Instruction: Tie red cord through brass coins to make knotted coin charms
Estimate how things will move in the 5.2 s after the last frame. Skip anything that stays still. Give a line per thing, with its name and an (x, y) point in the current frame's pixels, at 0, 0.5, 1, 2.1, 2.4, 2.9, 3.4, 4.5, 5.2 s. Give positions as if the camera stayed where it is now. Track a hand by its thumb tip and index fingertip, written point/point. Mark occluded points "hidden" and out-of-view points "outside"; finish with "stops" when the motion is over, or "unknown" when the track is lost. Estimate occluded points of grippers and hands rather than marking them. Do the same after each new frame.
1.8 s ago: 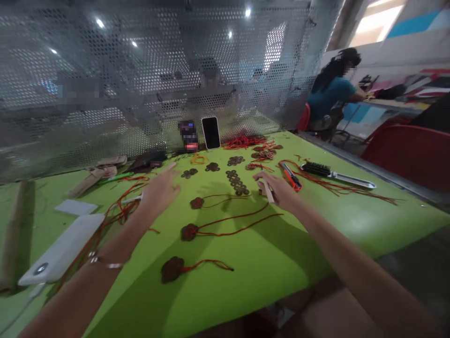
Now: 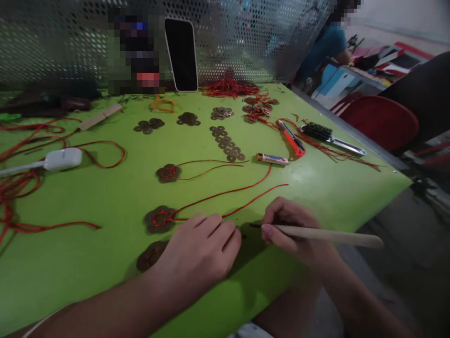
wooden-handled craft tool: (320, 235) (302, 208) (292, 204) (292, 203) (287, 203) (284, 203) (305, 195) (291, 203) (283, 242)
left hand: (228, 234)/(233, 235) (230, 229)/(232, 236) (236, 231)/(232, 237) (238, 237)/(239, 239) (236, 237)/(238, 239) (236, 240)/(236, 241) (236, 231)/(234, 232) (234, 215)/(234, 215) (225, 218)/(232, 212)
right hand: (258, 227)/(267, 226) (246, 222)/(264, 224) (243, 223)/(266, 226) (245, 223)/(266, 226) (244, 226)/(263, 226) (243, 225)/(263, 227) (251, 205)/(270, 205) (249, 200)/(264, 206) (245, 220)/(245, 217)

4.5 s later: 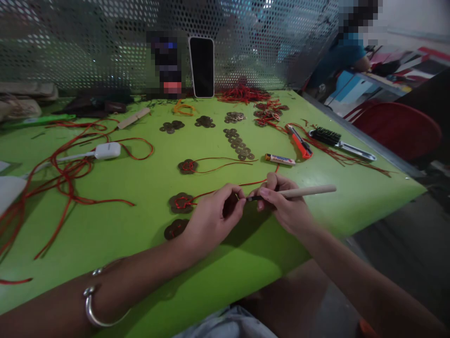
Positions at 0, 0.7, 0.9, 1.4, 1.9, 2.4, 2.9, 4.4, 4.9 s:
wooden-handled craft tool: (294, 192) (286, 226) (283, 227) (285, 225) (296, 213) (281, 184) (281, 189) (282, 187) (267, 241)
left hand: (244, 201)/(244, 202) (236, 205)/(242, 201) (236, 207)/(240, 204) (233, 209)/(238, 207) (232, 209)/(236, 208) (235, 210)/(236, 208) (236, 211)/(235, 211) (236, 213)/(234, 214) (239, 210)/(238, 206)
right hand: (258, 189)/(270, 196) (253, 208)/(253, 204) (253, 210)/(253, 204) (248, 212)/(252, 205) (254, 199)/(257, 193) (249, 207)/(248, 206) (245, 208)/(249, 210) (250, 203)/(252, 206) (250, 215)/(245, 212)

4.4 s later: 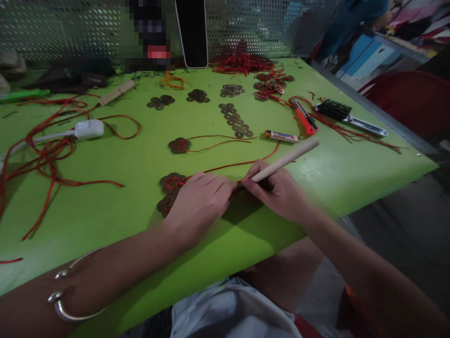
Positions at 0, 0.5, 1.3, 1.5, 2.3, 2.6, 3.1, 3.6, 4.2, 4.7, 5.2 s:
wooden-handled craft tool: (281, 163) (262, 220) (283, 163) (283, 167) (285, 172) (284, 172) (279, 165) (275, 162) (274, 166) (297, 152) (280, 195)
left hand: (231, 193)/(229, 194) (234, 190)/(233, 186) (228, 191)/(228, 191) (228, 192)/(228, 192) (229, 189)/(225, 195) (228, 189)/(223, 197) (227, 191)/(225, 199) (226, 189)/(226, 200) (228, 191)/(225, 199) (229, 188)/(235, 185) (232, 187)/(231, 183)
right hand: (245, 182)/(247, 185) (245, 194)/(240, 192) (245, 181)/(251, 182) (244, 182)/(250, 184) (243, 186)/(249, 189) (242, 187)/(248, 189) (240, 186)/(243, 188) (239, 186)/(244, 189) (239, 186)/(242, 189) (253, 165)/(253, 165) (240, 183)/(234, 184)

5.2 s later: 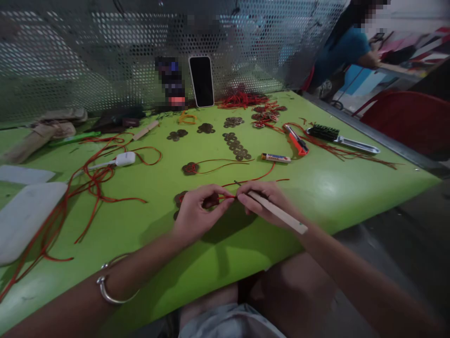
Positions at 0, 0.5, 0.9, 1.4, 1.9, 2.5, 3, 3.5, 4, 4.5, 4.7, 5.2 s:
wooden-handled craft tool: (273, 208) (276, 206) (275, 207) (277, 212) (267, 228) (284, 204) (284, 196) (291, 182) (279, 189) stops
coin charm with short red cord: (177, 215) (177, 215) (177, 215) (175, 215) (171, 216) (179, 220) (179, 203) (184, 217) (185, 215) (186, 215) stops
left hand: (232, 202)/(232, 199) (232, 199)/(232, 198) (232, 198)/(232, 198) (227, 192)/(229, 189) (226, 192)/(225, 195) (115, 121)/(113, 113) (230, 190)/(228, 189) (229, 214)/(232, 216) (233, 223)/(232, 220) (235, 221)/(234, 219) stops
right hand: (239, 198)/(235, 200) (241, 192)/(238, 196) (241, 194)/(238, 195) (248, 200)/(239, 208) (243, 216)/(232, 224) (253, 190)/(246, 182) (255, 184)/(255, 177) (260, 199)/(258, 202) (251, 208)/(249, 213) stops

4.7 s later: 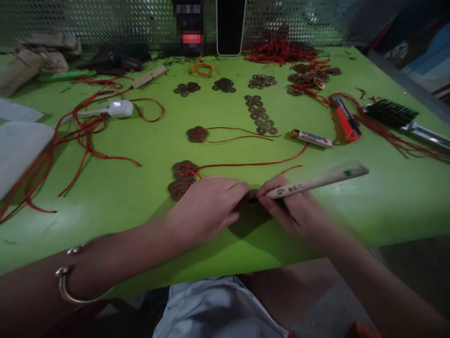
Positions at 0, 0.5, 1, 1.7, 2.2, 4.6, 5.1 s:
wooden-handled craft tool: (314, 183) (314, 180) (312, 191) (321, 180) (298, 213) (298, 86) (315, 72)
left hand: (238, 204)/(239, 204) (238, 206)/(241, 207) (241, 206)/(239, 210) (244, 207)/(243, 209) (250, 193)/(248, 191) unknown
right hand: (261, 199)/(257, 201) (261, 199)/(259, 202) (258, 202)/(256, 206) (265, 196)/(264, 203) (262, 193)/(257, 190) (294, 78)/(297, 76) unknown

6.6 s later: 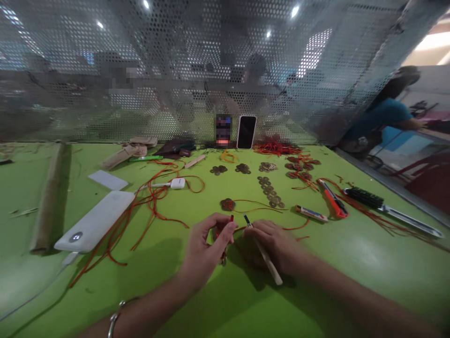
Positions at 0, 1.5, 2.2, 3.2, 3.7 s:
wooden-handled craft tool: (264, 253) (317, 153) (333, 143) (336, 267) (352, 268)
right hand: (258, 249)/(243, 234) (316, 152)/(316, 154) (327, 141)/(330, 141) (299, 240)/(289, 229) (304, 254)/(310, 254)

